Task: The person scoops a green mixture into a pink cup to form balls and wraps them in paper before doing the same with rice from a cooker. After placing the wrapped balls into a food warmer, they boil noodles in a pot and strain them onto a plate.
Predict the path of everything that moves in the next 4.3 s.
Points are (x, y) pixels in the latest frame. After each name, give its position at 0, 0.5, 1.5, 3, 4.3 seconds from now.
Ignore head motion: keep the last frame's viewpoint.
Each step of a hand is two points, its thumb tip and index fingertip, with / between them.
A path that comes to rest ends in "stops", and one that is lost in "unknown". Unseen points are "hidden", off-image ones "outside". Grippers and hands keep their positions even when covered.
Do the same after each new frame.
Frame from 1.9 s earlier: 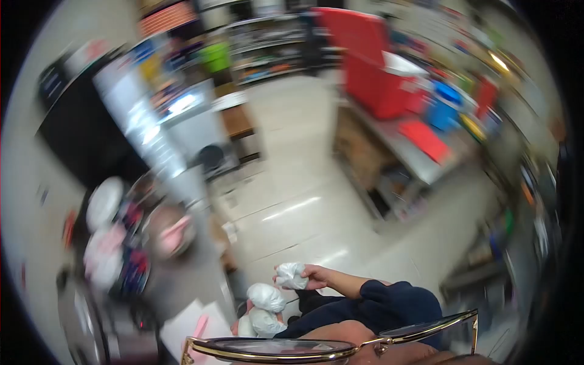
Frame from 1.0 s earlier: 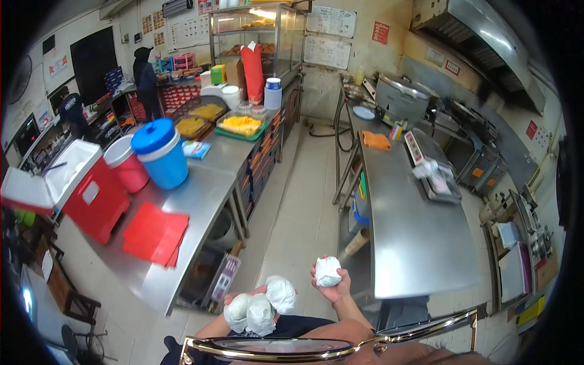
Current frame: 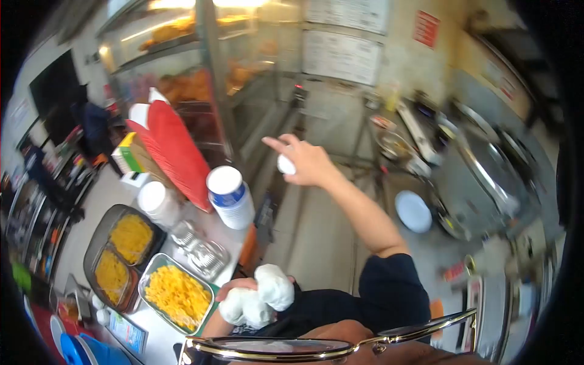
white paper-wrapped ball: (287, 164) (283, 116) (280, 70) hidden (249, 93)
white paper-wrapped ball: (234, 307) (252, 229) (282, 120) (291, 112) (280, 124)
white paper-wrapped ball: (256, 310) (262, 169) (292, 119) (299, 109) (289, 119)
white paper-wrapped ball: (275, 287) (274, 170) (289, 115) (294, 107) (285, 115)
sliding glass warmer door: (245, 82) (258, 49) (279, 48) stops
small steel tray: hidden hidden hidden (255, 96) (248, 108)
left hand: (226, 282)/(275, 281) (240, 178)/(266, 159) (269, 125)/(282, 114) (286, 119)/(293, 106) (275, 131)/(283, 117)
right hand: (292, 173)/(270, 137) (244, 77)/(233, 68) (279, 73)/(272, 62) (248, 93)/(238, 92) (252, 98)/(244, 90)

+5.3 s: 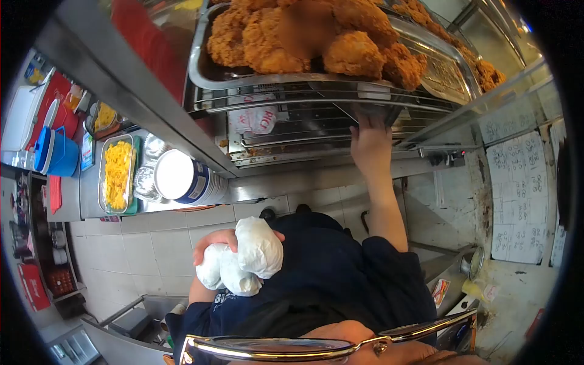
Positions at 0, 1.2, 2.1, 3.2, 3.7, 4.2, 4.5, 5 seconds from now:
white paper-wrapped ball: (213, 266) (409, 132) hidden hidden hidden hidden hidden hidden
white paper-wrapped ball: (241, 276) (319, 196) (323, 175) (378, 102) hidden hidden hidden hidden
white paper-wrapped ball: (258, 247) (353, 178) (358, 158) (325, 164) (323, 160) (376, 97) (374, 98) (371, 99)
small steel tray: (358, 105) (384, 121) (384, 121) (384, 121) (384, 121) (362, 121) (358, 122) (366, 120)
left hand: (189, 265)/(230, 249) (318, 173)/(347, 119) (307, 128)/(349, 109) (316, 125)/(336, 106) (307, 127)/(324, 111) (347, 149)/(348, 127) (343, 145)/(346, 133) (344, 142)/(350, 134)
right hand: (352, 126)/(360, 107) (398, 134)/(414, 109) (370, 74)/(374, 61) (382, 106)/(385, 97) (368, 108)/(371, 103) (371, 108)/(381, 79) (356, 85)/(369, 64) (368, 73)/(368, 57)

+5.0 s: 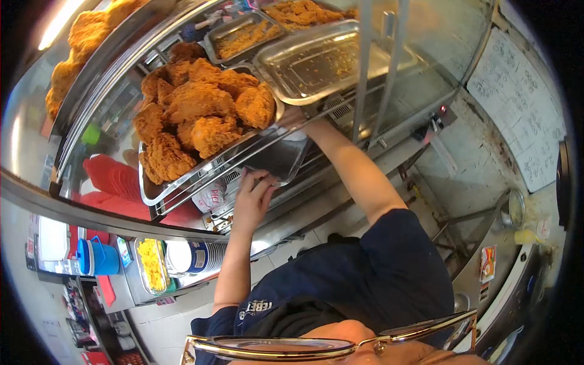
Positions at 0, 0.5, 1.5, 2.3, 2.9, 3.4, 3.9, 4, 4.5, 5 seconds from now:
instant noodle packet: (487, 263) (487, 263) (487, 263) (487, 263) (486, 267) (531, 279) hidden hidden hidden (518, 283)
left hand: (274, 186)/(274, 178) (311, 124)/(313, 120) (300, 176)/(291, 147) (448, 249)/(461, 241) (481, 265)/(498, 266) (532, 269)/(544, 261) (530, 241)/(538, 236) (532, 237)/(539, 232) (534, 238)/(540, 234) (538, 240)/(542, 238)
right hand: (274, 112)/(269, 97) (362, 128)/(360, 117) (332, 177)/(330, 166) (449, 317)/(453, 311) (472, 326)/(477, 323) (533, 298)/(533, 285) unknown

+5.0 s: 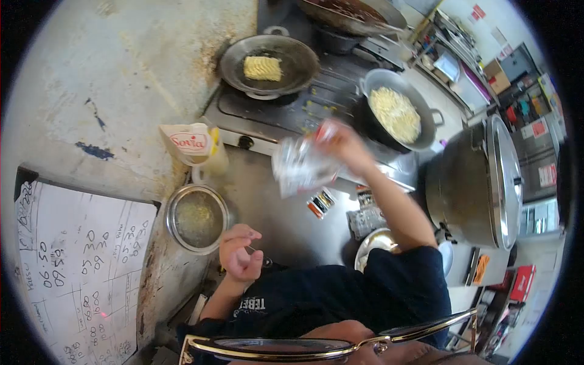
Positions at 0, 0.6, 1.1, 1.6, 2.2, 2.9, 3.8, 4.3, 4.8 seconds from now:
instant noodle packet: (304, 162) (291, 240) stops
instant noodle packet: (367, 221) (371, 215) (347, 209) (290, 51) (281, 53) (276, 64) (268, 65) (279, 78) (294, 179)
left hand: (261, 248)/(250, 238) (365, 229)/(359, 208) (339, 209)/(335, 200) (247, 238)/(224, 220) (201, 252)/(188, 245) (193, 249)/(181, 243) (195, 249)/(182, 244) (195, 255)/(183, 250) (210, 267)/(199, 262)
right hand: (314, 141)/(313, 126) (412, 248)/(417, 236) (385, 219)/(394, 200) (319, 29)/(322, 29) (271, 32)/(272, 28) (270, 39)/(271, 38) (266, 63)/(257, 59) (275, 70)/(267, 72) (302, 202)/(292, 184)

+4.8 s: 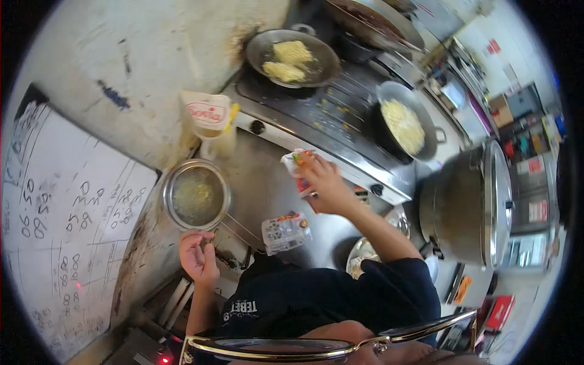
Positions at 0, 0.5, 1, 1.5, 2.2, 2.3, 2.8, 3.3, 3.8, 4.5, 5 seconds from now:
instant noodle packet: (286, 232) (286, 232) (286, 232) (286, 232) (286, 232) (286, 232) (286, 232) (296, 232) (299, 233) (295, 242) (295, 242)
instant noodle packet: (299, 171) (321, 188) stops
wire mesh strainer: (196, 194) (198, 196) (446, 114) (424, 127) (423, 124) (434, 120) (425, 133) (412, 129) (415, 126) (446, 121) (449, 124)
boiled noodles: (402, 126) (402, 126) (402, 126) (402, 126) (402, 126) (402, 126) (402, 126) (402, 118) (411, 116) (447, 114) (443, 112)
light blue plate: (432, 271) (432, 271) (432, 271) (432, 271) (432, 271) (432, 271) (432, 271) (432, 271) (432, 271) (432, 271) (420, 264)
left hand: (209, 242)/(199, 234) (247, 279)/(235, 274) (332, 265)/(334, 260) (363, 215)/(364, 211) (380, 188)/(369, 193) (379, 191)/(369, 193) (356, 229)/(355, 221) (309, 245)/(308, 239) (312, 249)/(313, 244) (415, 287)/(413, 283) (433, 282)/(429, 279)
right hand: (308, 190)/(303, 171) (241, 228)/(234, 229) (458, 165)/(461, 147) (441, 156)/(435, 150) (447, 159)/(443, 145) (454, 155)/(451, 148) (438, 166)/(432, 158) (428, 152)/(425, 151) (431, 155)/(428, 152) (454, 163)/(453, 155) (459, 162)/(457, 155)

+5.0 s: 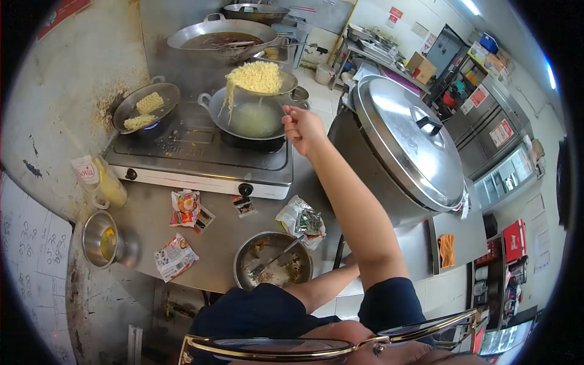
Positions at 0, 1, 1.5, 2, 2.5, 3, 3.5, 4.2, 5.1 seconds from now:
wire mesh strainer: (266, 84) (258, 86) (255, 62) (259, 61) (259, 71) (258, 73) (255, 76) (254, 80) (263, 53)
boiled noodles: (255, 78) (243, 79) (234, 50) (235, 48) (237, 61) (235, 63) (234, 66) (238, 72) (245, 46)
light blue plate: (344, 256) (219, 233) (147, 230) (133, 215) (134, 212) (136, 214) (138, 213) (143, 213) (146, 208)
left hand: (384, 263)/(378, 262) (191, 236)/(195, 226) (118, 240)/(119, 229) (104, 223)/(97, 204) (106, 220)/(101, 200) (109, 222)/(104, 202) (110, 222)/(105, 202) (113, 220)/(110, 200) (115, 213)/(114, 196)
right hand: (292, 110)/(286, 105) (288, 113)/(282, 109) (289, 99)/(281, 93) (290, 100)/(282, 93) (286, 109)/(281, 103) (284, 113)/(278, 106) (281, 115)/(275, 108) (280, 119)/(275, 111) (293, 97)/(287, 90)

